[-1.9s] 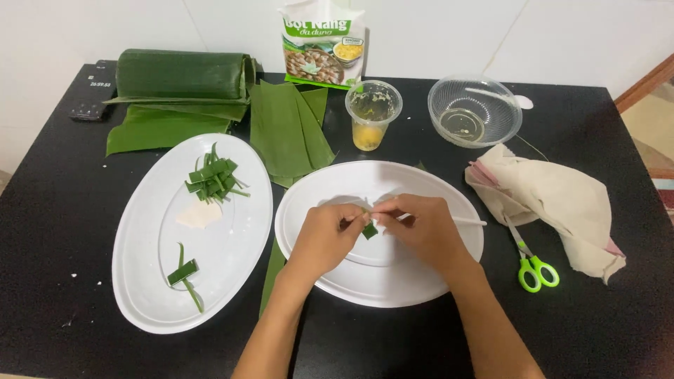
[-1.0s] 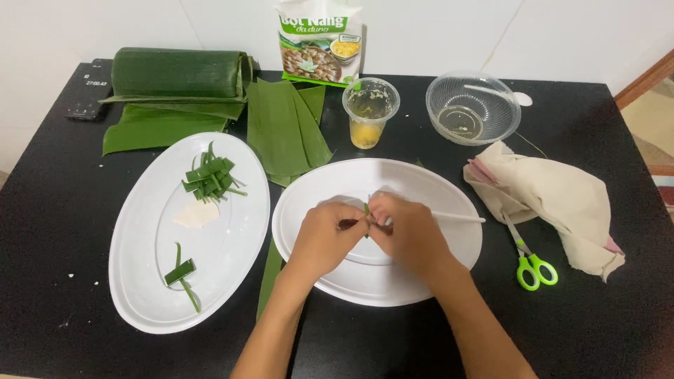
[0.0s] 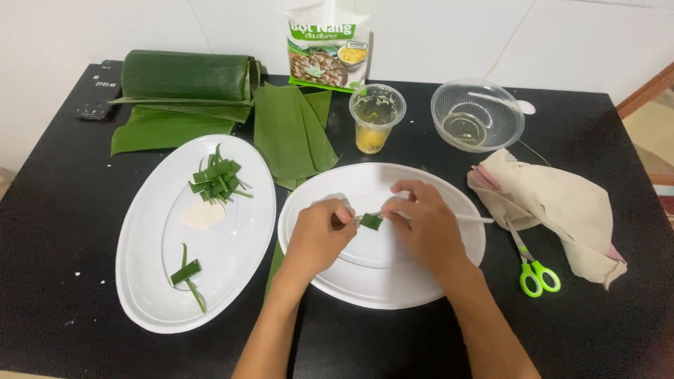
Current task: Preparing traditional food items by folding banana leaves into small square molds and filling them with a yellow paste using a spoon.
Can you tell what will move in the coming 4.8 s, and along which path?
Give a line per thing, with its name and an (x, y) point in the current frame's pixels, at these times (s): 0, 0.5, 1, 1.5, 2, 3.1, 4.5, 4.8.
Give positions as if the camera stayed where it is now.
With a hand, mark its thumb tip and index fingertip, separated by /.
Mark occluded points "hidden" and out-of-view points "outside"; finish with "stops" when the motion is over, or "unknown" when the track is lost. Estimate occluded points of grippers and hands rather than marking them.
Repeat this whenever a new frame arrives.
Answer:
small tied banana leaf packet: (371, 221) (368, 197) (366, 195) (368, 197) (367, 197) (377, 202) (184, 244) (177, 275)
left hand: (355, 222)/(349, 226) (338, 195)/(343, 197) (336, 191)/(339, 192) (338, 192)/(341, 195) (357, 195)/(348, 195) (376, 207)/(357, 188) (204, 249)/(174, 232) (158, 276)/(160, 276)
right hand: (390, 212)/(385, 210) (388, 206)/(382, 201) (391, 207)/(373, 200) (391, 211)/(374, 210) (389, 213)/(382, 218) (375, 224)/(381, 182) (371, 227)/(374, 191) (371, 228)/(368, 203)

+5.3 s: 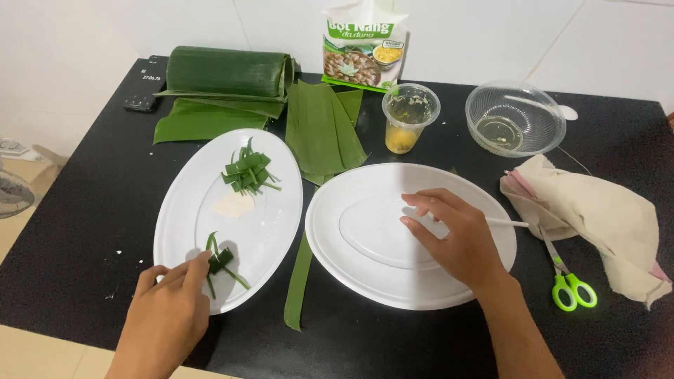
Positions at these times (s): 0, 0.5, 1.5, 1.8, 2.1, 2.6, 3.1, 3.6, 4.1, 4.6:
long rectangular banana leaf piece: (314, 130) (314, 130) (323, 129) (299, 111) (290, 97) (434, 213) (423, 235) (422, 238) (423, 234) (419, 243)
banana leaf piece with slanted end: (349, 138) (349, 138) (349, 138) (349, 138) (349, 138) (349, 138) (349, 138) (349, 138) (325, 129) (236, 95)
left hand: (190, 295)/(205, 258) (198, 297)/(210, 269) (312, 127)/(284, 92) (280, 106)/(270, 106) (274, 98)/(262, 95) (430, 238)/(434, 199) (421, 198)/(417, 204) (349, 160)/(350, 181) (313, 134)/(281, 96) (204, 101)/(196, 96)
right hand: (406, 222)/(403, 200) (418, 213)/(415, 198) (437, 217)/(433, 203) (433, 217)/(428, 204) (445, 212)/(442, 200) (450, 198)/(443, 182) (425, 205)/(424, 214) (433, 208)/(430, 213) (433, 206)/(442, 218) (422, 209)/(420, 224)

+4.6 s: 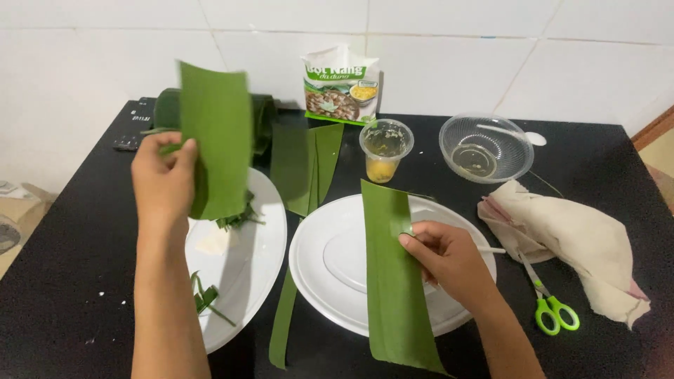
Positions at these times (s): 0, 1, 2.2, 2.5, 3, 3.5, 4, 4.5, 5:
long rectangular banana leaf piece: (396, 276) (396, 273) (325, 201) (307, 188) (321, 132) stops
banana leaf piece with slanted end: (217, 142) (305, 162) (241, 120) (251, 121) (192, 107) (411, 298) (390, 225) (423, 203) (418, 191)
pointed banana leaf piece: (292, 168) hidden (290, 119) (286, 179) hidden hidden hidden hidden hidden
left hand: (190, 144)/(183, 140) (285, 165)/(280, 153) (266, 137)/(252, 126) (243, 122)/(239, 119) (194, 128)/(189, 126) (328, 202)/(328, 183) (369, 187)/(365, 192) (384, 180)/(371, 196) (385, 177)/(361, 200)
right hand: (402, 240)/(401, 254) (404, 238)/(405, 253) (349, 168)/(353, 176) (327, 160)/(333, 158) (317, 159)/(318, 152) (405, 205)/(410, 166) (386, 187)/(384, 171) (403, 176)/(399, 163) (400, 176)/(399, 166)

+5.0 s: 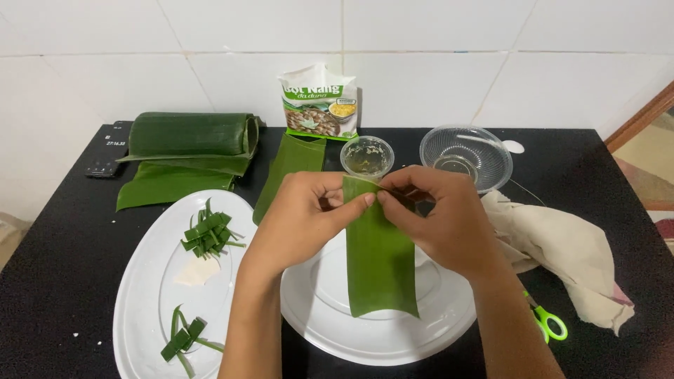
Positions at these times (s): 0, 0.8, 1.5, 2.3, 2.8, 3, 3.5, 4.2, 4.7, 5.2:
banana leaf piece with slanted end: (380, 247) (381, 241) (385, 237) (388, 255) (380, 212) (374, 200) (372, 171) (406, 146) (383, 174) (374, 194)
narrow banana leaf strip: hidden hidden hidden hidden hidden hidden hidden (267, 105) (281, 169) (281, 169)
left hand: (363, 201)/(340, 226) (358, 199)/(359, 205) (364, 197)/(373, 187) (362, 192)/(374, 194) (368, 205)/(356, 204) (359, 196)/(355, 191) (356, 197)/(349, 195) (311, 179)/(284, 186) (308, 160)/(303, 157) (363, 189)/(369, 183)
right hand: (378, 200)/(377, 188) (377, 197)/(381, 190) (387, 195)/(380, 181) (388, 185)/(386, 176) (390, 184)/(392, 183) (375, 187)/(376, 185) (368, 189)/(367, 186) (378, 178)/(380, 178) (370, 205)/(367, 201) (391, 189)/(386, 178)

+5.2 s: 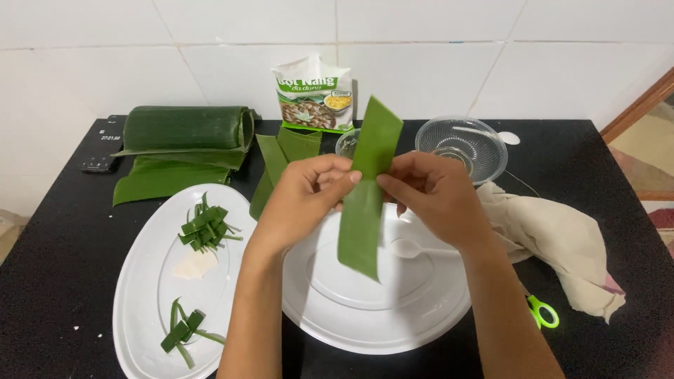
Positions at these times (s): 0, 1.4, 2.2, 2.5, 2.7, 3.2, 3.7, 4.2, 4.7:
banana leaf piece with slanted end: (368, 187) (366, 206) (369, 207) (370, 209) (369, 209) (371, 209) (371, 208) (361, 202) (364, 209)
left hand: (357, 182)/(362, 177) (362, 194)/(359, 189) (362, 194)/(360, 194) (361, 196)/(361, 195) (362, 196)/(362, 194) (363, 200)/(363, 193) (367, 201)/(366, 193) (357, 194)/(359, 190) (364, 199)/(367, 196)
right hand: (384, 182)/(380, 171) (388, 176)/(388, 141) (389, 176)/(391, 141) (390, 175)/(391, 142) (391, 176)/(391, 142) (390, 177)/(391, 142) (390, 178)/(387, 153) (395, 177)/(390, 163) (395, 174)/(389, 160)

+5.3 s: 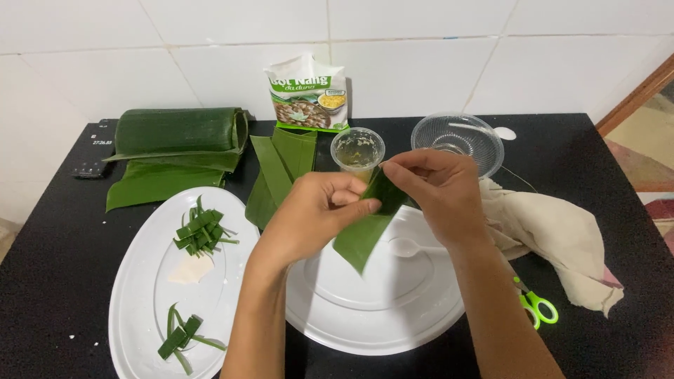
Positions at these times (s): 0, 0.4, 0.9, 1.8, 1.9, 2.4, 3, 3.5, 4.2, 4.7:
banana leaf piece with slanted end: (370, 218) (375, 186) (374, 196) (367, 188) (365, 186) (375, 189) (381, 192) (388, 198) (371, 174) (367, 168)
left hand: (367, 210)/(368, 209) (355, 190)/(364, 188) (350, 174)/(369, 180) (351, 179)/(363, 174) (355, 172)/(368, 170) (360, 181)/(370, 173) (366, 190)/(363, 173) (371, 196)/(368, 176) (359, 185)/(357, 164) (343, 153)/(349, 162)
right hand: (390, 169)/(387, 159) (389, 183)/(389, 164) (393, 176)/(385, 170) (387, 186)/(372, 177) (395, 183)/(370, 174) (395, 171)/(390, 161) (394, 173)/(389, 163) (386, 171)/(382, 161) (376, 199)/(383, 147) (389, 176)/(383, 166)

